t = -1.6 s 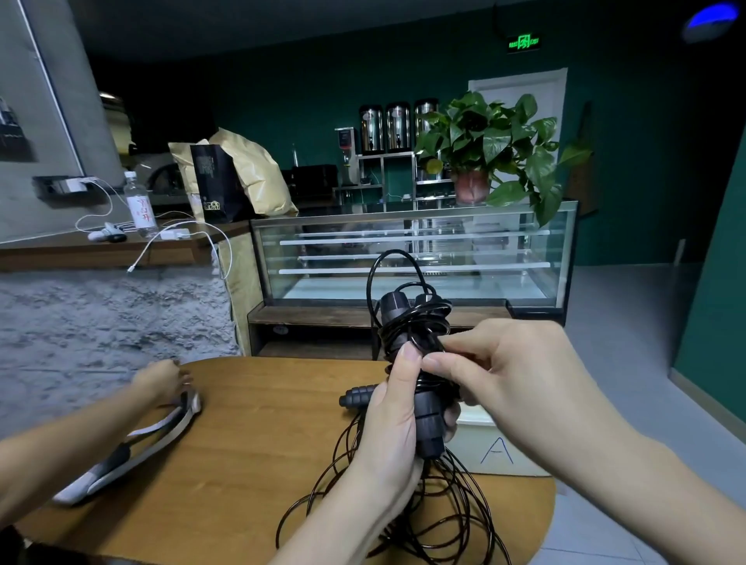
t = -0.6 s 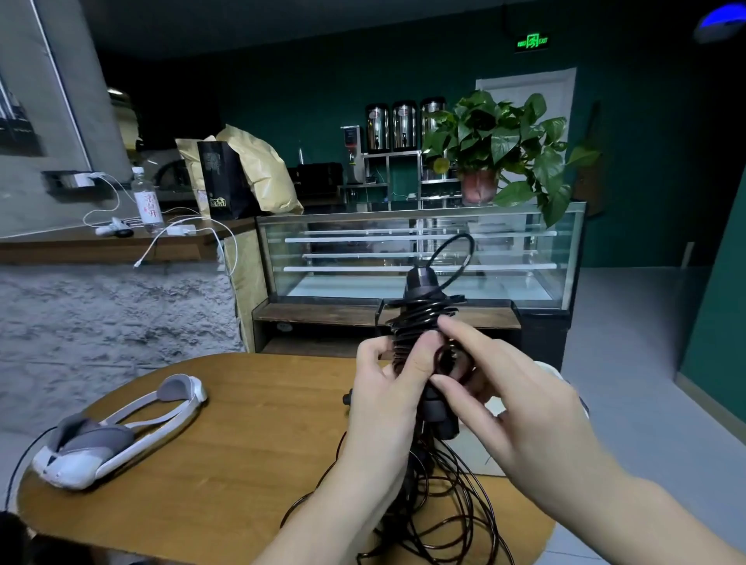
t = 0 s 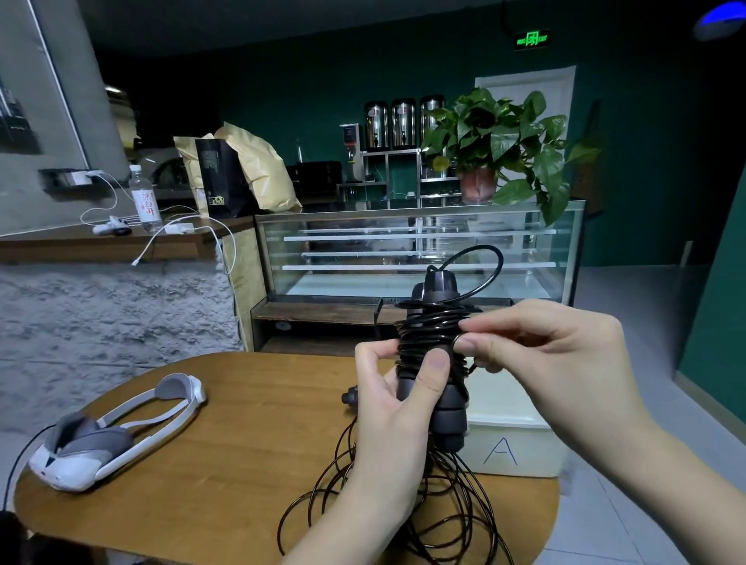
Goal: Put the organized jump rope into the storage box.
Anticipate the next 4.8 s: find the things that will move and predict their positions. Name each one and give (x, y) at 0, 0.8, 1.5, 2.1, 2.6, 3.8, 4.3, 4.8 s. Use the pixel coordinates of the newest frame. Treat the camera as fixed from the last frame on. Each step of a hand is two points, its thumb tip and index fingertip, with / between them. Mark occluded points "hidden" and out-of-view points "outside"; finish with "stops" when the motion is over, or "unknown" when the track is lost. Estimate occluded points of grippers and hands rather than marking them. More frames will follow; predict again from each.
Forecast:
black jump rope with foam handles: (436, 350) (433, 359) (428, 360) (422, 365) (420, 373) (390, 383) (384, 380) (391, 382)
left hand: (449, 359)/(412, 346) (434, 359)/(417, 361) (426, 356)/(415, 364) (421, 360)/(411, 369) (416, 363)/(413, 370) (383, 388)/(417, 378) (374, 395)/(415, 385) (381, 390)/(428, 379)
right hand: (460, 341)/(466, 327) (451, 330)/(463, 327) (452, 339)/(466, 335) (444, 343)/(452, 345) (439, 354)/(463, 359) (437, 346)/(441, 347) (448, 329)/(449, 336) (461, 313)/(459, 318)

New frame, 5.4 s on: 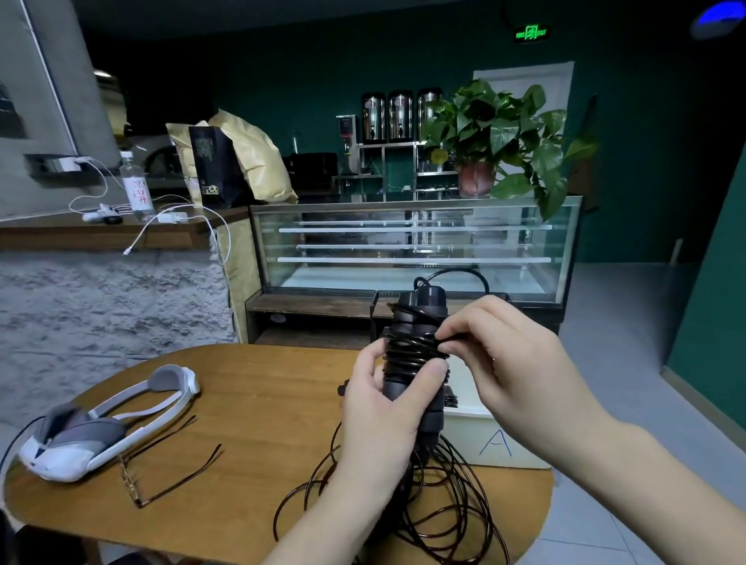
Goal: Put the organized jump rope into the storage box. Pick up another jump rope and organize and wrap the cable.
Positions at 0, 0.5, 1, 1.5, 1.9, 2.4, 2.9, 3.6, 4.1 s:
black jump rope with foam handles: (417, 361) (438, 343) (495, 355) (484, 374) (485, 412) (484, 421) (472, 397) stops
black jump rope with foam handles: hidden hidden (382, 475) (382, 475) (382, 475) (382, 475) (382, 475) (387, 452) (389, 454)
left hand: (446, 364)/(413, 341) (465, 353)/(422, 329) (523, 350)/(475, 348) (494, 360)/(470, 377) (483, 404)/(469, 405) (481, 417)/(467, 398) (448, 346)/(437, 354) (347, 409)/(351, 404) (380, 419)/(360, 422)
right hand: (450, 339)/(445, 335) (471, 324)/(481, 297) (501, 328)/(512, 320) (483, 358)/(492, 355) (486, 400)/(495, 391) (484, 407)/(493, 403) (464, 375)/(477, 373) (391, 442)/(393, 436) (382, 435)/(398, 424)

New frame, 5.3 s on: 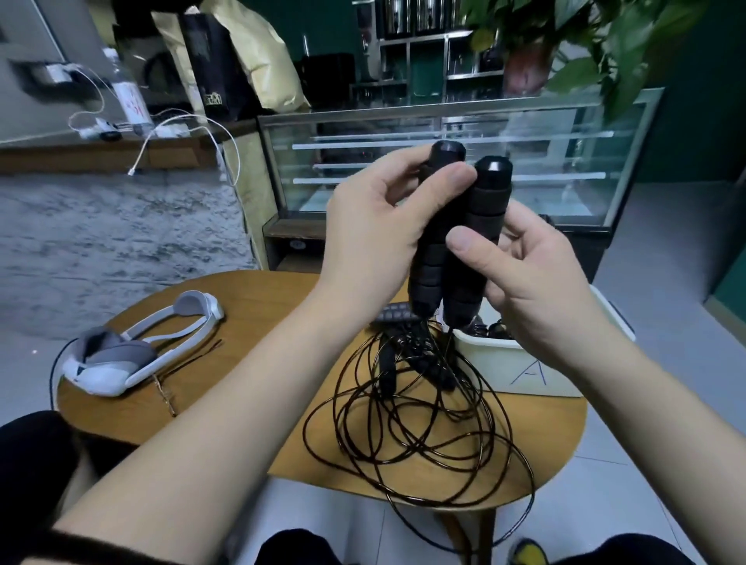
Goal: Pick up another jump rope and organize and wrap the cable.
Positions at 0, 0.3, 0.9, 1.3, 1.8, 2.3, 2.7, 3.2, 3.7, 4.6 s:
black jump rope with foam handles: (459, 235) (474, 237) (454, 212) (420, 242) (423, 244) (445, 247) (457, 261) (425, 260) (439, 291) (446, 303)
left hand: (455, 174)/(455, 170) (477, 156)/(476, 167) (513, 245)/(533, 219) (476, 257)/(482, 250) (473, 256)/(476, 237) (490, 289)/(365, 165) (433, 282)/(436, 166) (439, 272)/(428, 241) (450, 325)/(450, 280) (434, 292)/(445, 276)
right hand: (456, 239)/(451, 214) (466, 229)/(463, 220) (545, 217)/(468, 241) (477, 279)/(460, 315) (486, 257)/(440, 281) (502, 233)/(504, 295) (509, 234)/(538, 288) (527, 223)/(496, 278) (554, 227)/(527, 215) (494, 254)/(487, 253)

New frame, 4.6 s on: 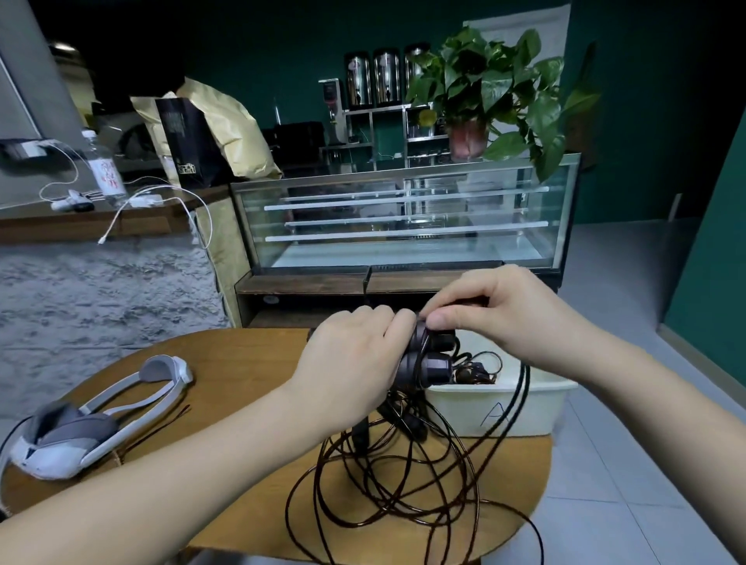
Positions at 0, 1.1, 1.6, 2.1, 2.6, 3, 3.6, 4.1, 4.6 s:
black jump rope with foam handles: (402, 355) (400, 301) (395, 335) (407, 371) (414, 374) (412, 360) (390, 314) (401, 369) (418, 375)
left hand: (385, 349)/(393, 334) (370, 320)/(414, 243) (365, 360)/(414, 286) (374, 375)/(414, 326) (393, 354)/(427, 320) (394, 350)/(419, 308) (350, 343)/(389, 273) (380, 371)/(404, 329) (387, 356)/(413, 343)
right hand: (426, 317)/(420, 316) (426, 331)/(444, 367) (408, 350)/(441, 347) (432, 330)/(445, 330) (433, 321)/(434, 347) (421, 342)/(417, 363) (403, 347)/(423, 385) (399, 331)/(422, 326) (427, 313)/(430, 325)

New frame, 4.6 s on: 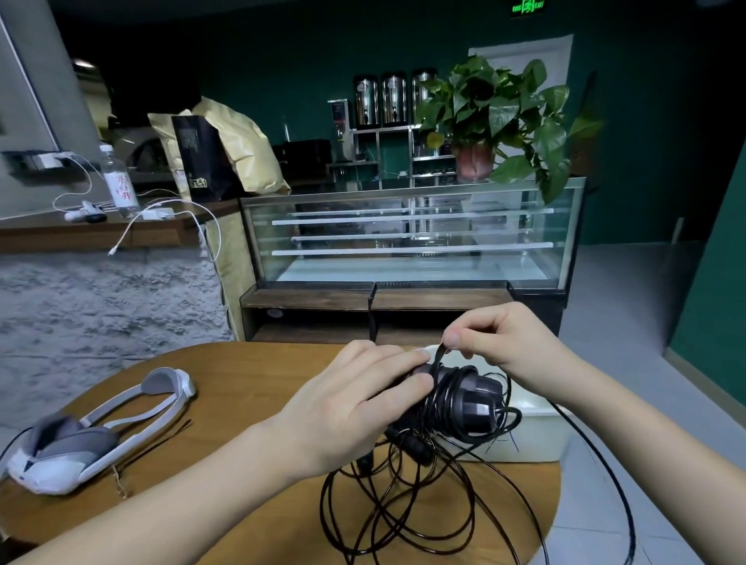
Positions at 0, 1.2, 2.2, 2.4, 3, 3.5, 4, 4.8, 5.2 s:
black jump rope with foam handles: (431, 398) (432, 336) (440, 391) (445, 391) (447, 315) (440, 370) (465, 387) (435, 370) (466, 418)
left hand: (400, 379)/(427, 366) (388, 362)/(419, 305) (384, 390)/(428, 339) (406, 371)/(437, 344) (390, 345)/(426, 276) (376, 372)/(423, 349) (403, 374)/(442, 339) (371, 399)/(423, 366) (379, 410)/(448, 375)
right hand: (440, 336)/(443, 348) (425, 390)/(431, 416) (441, 365)/(457, 359) (453, 353)/(448, 352) (445, 379)/(445, 404) (455, 346)/(455, 348) (448, 360)/(437, 355) (449, 391)/(465, 396) (465, 356)/(453, 359)

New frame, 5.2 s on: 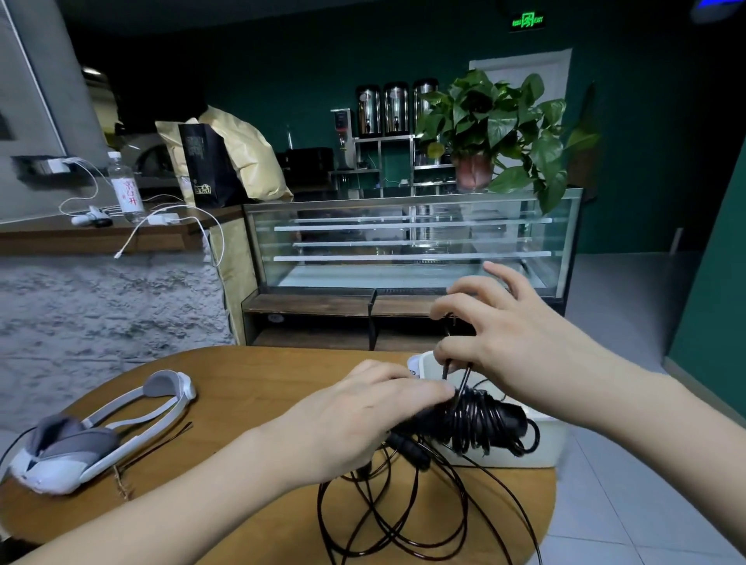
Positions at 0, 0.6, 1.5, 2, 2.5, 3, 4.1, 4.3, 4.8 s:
black jump rope with foam handles: (460, 419) (494, 440) (419, 343) (420, 320) (412, 330) (446, 389) (414, 301) (399, 296) (429, 318)
left hand: (377, 411)/(443, 377) (405, 417)/(465, 399) (381, 370)/(389, 323) (401, 354)/(393, 315) (397, 357)/(382, 331) (419, 394)/(429, 356) (391, 316)/(392, 309) (375, 309)/(386, 302) (405, 323)/(397, 322)
right hand: (461, 360)/(450, 362) (433, 375)/(419, 375) (484, 391)/(469, 416) (464, 335)/(430, 334) (424, 402)/(443, 402) (433, 348)/(442, 345) (481, 333)/(462, 349) (450, 355)/(453, 358) (462, 394)/(438, 358)

